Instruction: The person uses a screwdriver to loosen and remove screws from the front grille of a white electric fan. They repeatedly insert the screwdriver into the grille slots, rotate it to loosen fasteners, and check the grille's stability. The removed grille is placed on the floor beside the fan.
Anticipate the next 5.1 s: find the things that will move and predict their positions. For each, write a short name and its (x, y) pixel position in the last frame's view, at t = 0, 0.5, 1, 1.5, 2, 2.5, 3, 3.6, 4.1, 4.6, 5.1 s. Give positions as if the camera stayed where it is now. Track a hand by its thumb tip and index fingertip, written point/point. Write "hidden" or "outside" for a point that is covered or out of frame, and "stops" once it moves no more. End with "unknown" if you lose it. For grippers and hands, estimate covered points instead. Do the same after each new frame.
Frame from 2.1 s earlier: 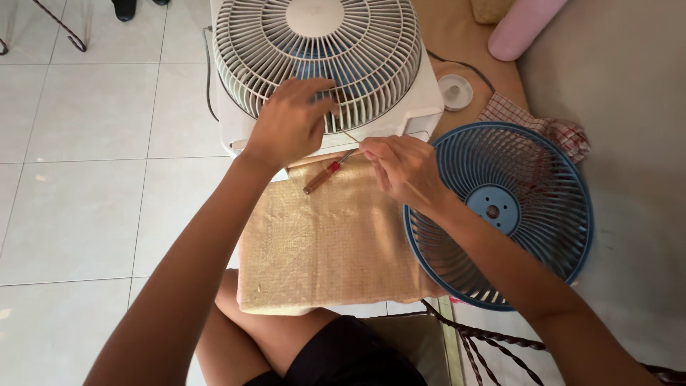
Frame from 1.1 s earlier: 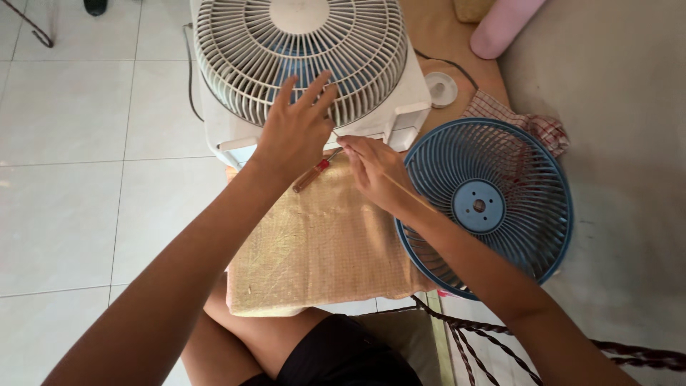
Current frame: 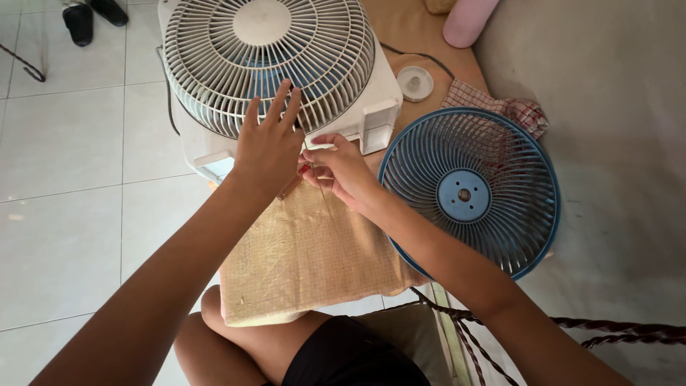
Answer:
thin wooden skewer: (325, 193) (338, 195) (339, 197) (342, 199) (337, 189) (345, 184) (348, 177) hidden hidden hidden hidden
left hand: (299, 151)/(289, 143) (296, 156)/(287, 144) (291, 155)/(286, 139) (296, 167)/(295, 137) (292, 152)/(297, 130) (283, 147)/(288, 138) (277, 148)/(288, 141) (326, 150)/(336, 153) (311, 141)/(310, 142) (290, 137)/(288, 136) (289, 145)/(291, 138)
right hand: (312, 153)/(313, 145) (306, 141)/(298, 149) (306, 138)/(298, 149) (308, 146)/(307, 156) (307, 151)/(309, 153) (313, 154)/(314, 163) (307, 146)/(310, 152) (375, 44)/(366, 50) (371, 77)/(355, 72) (317, 97)/(318, 105) (313, 126)/(311, 120)

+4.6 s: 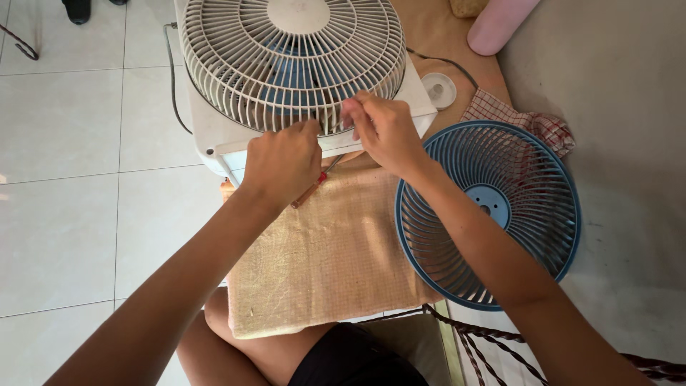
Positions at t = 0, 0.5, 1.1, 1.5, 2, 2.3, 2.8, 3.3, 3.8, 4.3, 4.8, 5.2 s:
screwdriver with amber and red handle: (320, 179) (320, 179) (320, 179) (320, 179) (320, 179) (318, 180) (386, 114) (348, 76) (335, 64) (331, 59) (326, 58) (323, 42)
thin wooden skewer: hidden hidden hidden (403, 162) (373, 187) (370, 232) stops
left hand: (310, 142)/(307, 141) (307, 151)/(310, 143) (318, 153)/(323, 138) (309, 139)/(310, 143) (300, 161)/(294, 163) (291, 203)/(316, 171) (312, 85)/(297, 87) (320, 148)/(324, 90) (320, 149)/(323, 89) (319, 148)/(322, 89) (318, 148)/(321, 86) (337, 108)/(335, 94)
right hand: (345, 105)/(343, 112) (337, 134)/(335, 128) (381, 123)/(372, 126) (350, 144)/(346, 142) (354, 175)/(345, 164) (370, 201)/(344, 182) (383, 86)/(393, 101) (334, 37)/(356, 43) (318, 24)/(341, 28) (319, 24)/(343, 29) (316, 29)/(339, 32) (327, 31)/(331, 12)

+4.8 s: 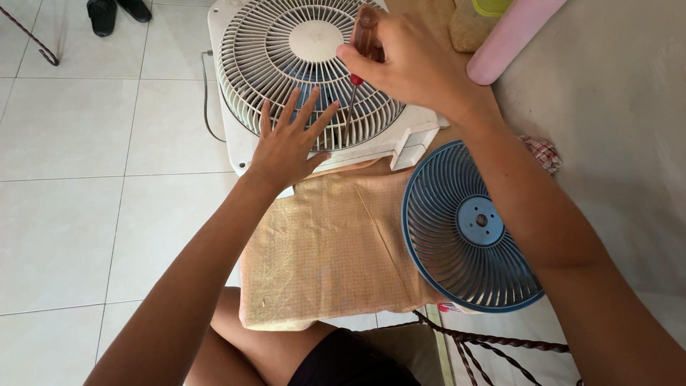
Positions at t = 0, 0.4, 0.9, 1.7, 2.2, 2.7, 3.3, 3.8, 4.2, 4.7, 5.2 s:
screwdriver with amber and red handle: (357, 75) (358, 62) (357, 59) (355, 60) (359, 58) (360, 58) (351, 57) (348, 56) (351, 62) (350, 57) (360, 61)
thin wooden skewer: (381, 240) (381, 240) (381, 240) (384, 236) (412, 176) (409, 157) (406, 146) (401, 170) (400, 172) (423, 126) (386, 197)
left hand: (332, 158)/(338, 104) (352, 122)/(349, 111) (362, 114)/(351, 104) (381, 58)/(358, 26) (376, 43)/(368, 37) (392, 55)/outside (364, 34)/(361, 30) (381, 46)/outside (366, 34)/(368, 19) (392, 44)/(359, 39) (393, 52)/(378, 45)
right hand: (344, 54)/(361, 57) (354, 55)/(357, 40) (348, 35)/(359, 24) (374, 232)/(374, 224) (391, 173)/(394, 174) (407, 163)/(394, 147) (402, 152)/(390, 141) (390, 171)/(377, 153) (381, 169)/(376, 158) (370, 141)/(374, 142) (372, 198)/(374, 191)

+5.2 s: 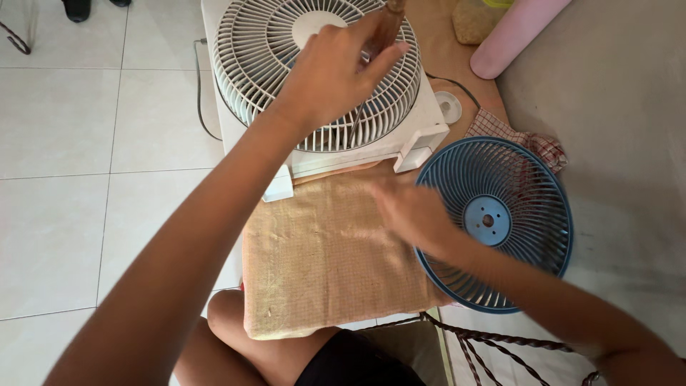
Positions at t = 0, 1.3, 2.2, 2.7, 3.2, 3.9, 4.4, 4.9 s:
screwdriver with amber and red handle: (373, 59) (380, 68) (361, 58) (354, 64) (350, 48) (360, 53) stops
thin wooden skewer: (391, 198) (401, 187) (401, 187) (391, 192) (404, 187) (418, 152) (408, 154) (408, 182)
left hand: (406, 47)/(387, 38) (389, 96)/(371, 88) (372, 63)/(372, 46) (393, 54)/(362, 9) (366, 27)/(324, 1) (379, 36)/(361, 2) (380, 35)/outside (381, 37)/outside
right hand: (376, 198)/(377, 191) (366, 48)/(383, 28) (373, 55)/(369, 22) (379, 213)/(380, 195) (389, 197)/(389, 186) (405, 161)/(390, 142) (390, 156)/(387, 145) (392, 176)/(389, 156)

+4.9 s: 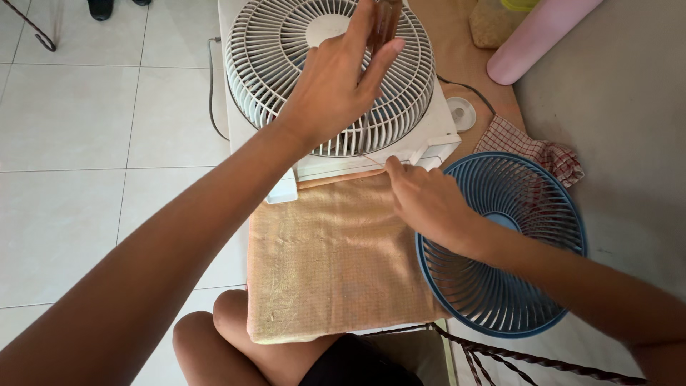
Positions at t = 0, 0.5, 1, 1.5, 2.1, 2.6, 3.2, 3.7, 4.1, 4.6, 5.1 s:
screwdriver with amber and red handle: (375, 60) (379, 72) (371, 70) (367, 67) (364, 66) (367, 68) (362, 69) (375, 81) (371, 73) (366, 69) (380, 75)
thin wooden skewer: (416, 193) (414, 214) (414, 217) stops
left hand: (394, 47)/outside (402, 63)/(382, 30) (390, 55)/(370, 34) (389, 53)/(367, 23) (387, 54)/(364, 37) (387, 59)/(365, 40) (406, 52)/outside (410, 51)/(394, 50) (383, 14)/(382, 26) (406, 30)/(376, 22) (418, 53)/(391, 35)
right hand: (400, 186)/(398, 165) (377, 175)/(364, 179) (373, 168)/(363, 178) stops

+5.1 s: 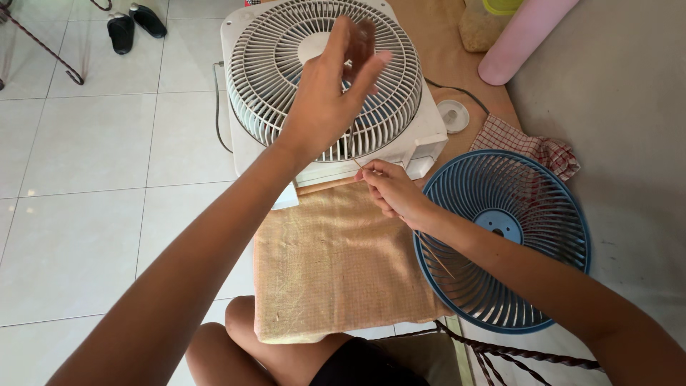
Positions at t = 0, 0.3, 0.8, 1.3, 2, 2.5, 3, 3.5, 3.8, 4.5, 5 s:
screwdriver with amber and red handle: (357, 79) (352, 78) (362, 84) (367, 84) (365, 89) (358, 93) (354, 102) (349, 93) (348, 101) (333, 113) (318, 117)
thin wooden skewer: (404, 219) (404, 217) (404, 218) (404, 217) (406, 216) (404, 216) (402, 216) (403, 211) (402, 212) (396, 197) hidden
left hand: (388, 57)/(365, 43) (384, 49)/(354, 46) (397, 73)/(358, 60) (391, 80)/(373, 68) (389, 93)/(363, 86) (397, 90)/(356, 72) (375, 78)/(364, 66) (375, 80)/(366, 76) (373, 91)/(368, 84) (358, 106)/(351, 101) (333, 107)/(331, 113)
right hand: (364, 173)/(358, 182) (364, 172)/(357, 181) (365, 172)/(358, 181) (365, 171)/(358, 180) (365, 170)/(359, 179) (365, 170)/(359, 179) (364, 170)/(357, 179) (368, 166)/(363, 175) (367, 165)/(364, 175) (355, 150)/(360, 144) (362, 149)/(365, 139)

